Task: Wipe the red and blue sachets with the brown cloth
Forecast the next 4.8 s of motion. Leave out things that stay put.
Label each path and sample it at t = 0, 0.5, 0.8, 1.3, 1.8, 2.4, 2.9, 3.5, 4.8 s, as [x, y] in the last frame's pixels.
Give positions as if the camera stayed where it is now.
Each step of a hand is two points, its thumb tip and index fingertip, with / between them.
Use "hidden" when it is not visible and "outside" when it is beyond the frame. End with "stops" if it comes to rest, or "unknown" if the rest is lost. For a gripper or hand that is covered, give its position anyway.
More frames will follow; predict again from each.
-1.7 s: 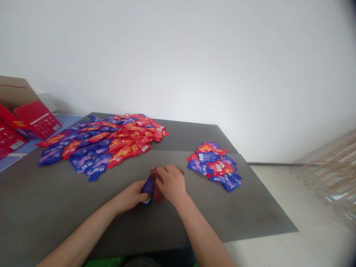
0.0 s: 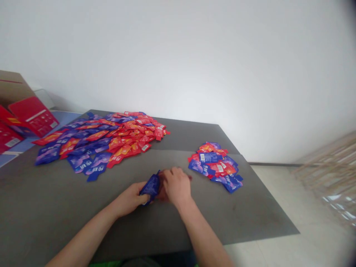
brown cloth: [165, 187] [169, 220] [170, 222] [163, 234] [156, 207] [143, 210] [160, 190] [174, 185] [168, 195]
blue sachet: [151, 188] [152, 189] [155, 191] [159, 197] [164, 176] [159, 179] [156, 183] [153, 187] [152, 187]
right hand: [164, 181]/[163, 180] [161, 194]/[161, 192] [163, 189]/[171, 200] [165, 196]/[168, 212] [163, 174]/[165, 186] [161, 177]/[158, 190] [139, 213]/[132, 197] [171, 185]/[170, 173] [167, 180]/[160, 173]

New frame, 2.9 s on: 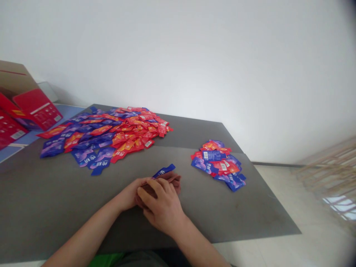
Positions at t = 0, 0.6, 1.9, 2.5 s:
brown cloth: [163, 185] [178, 181] [172, 191] [162, 212]
right hand: [143, 208]/[136, 192] [174, 181]/[174, 169] [171, 176]/[164, 169] [162, 191]/[152, 184]

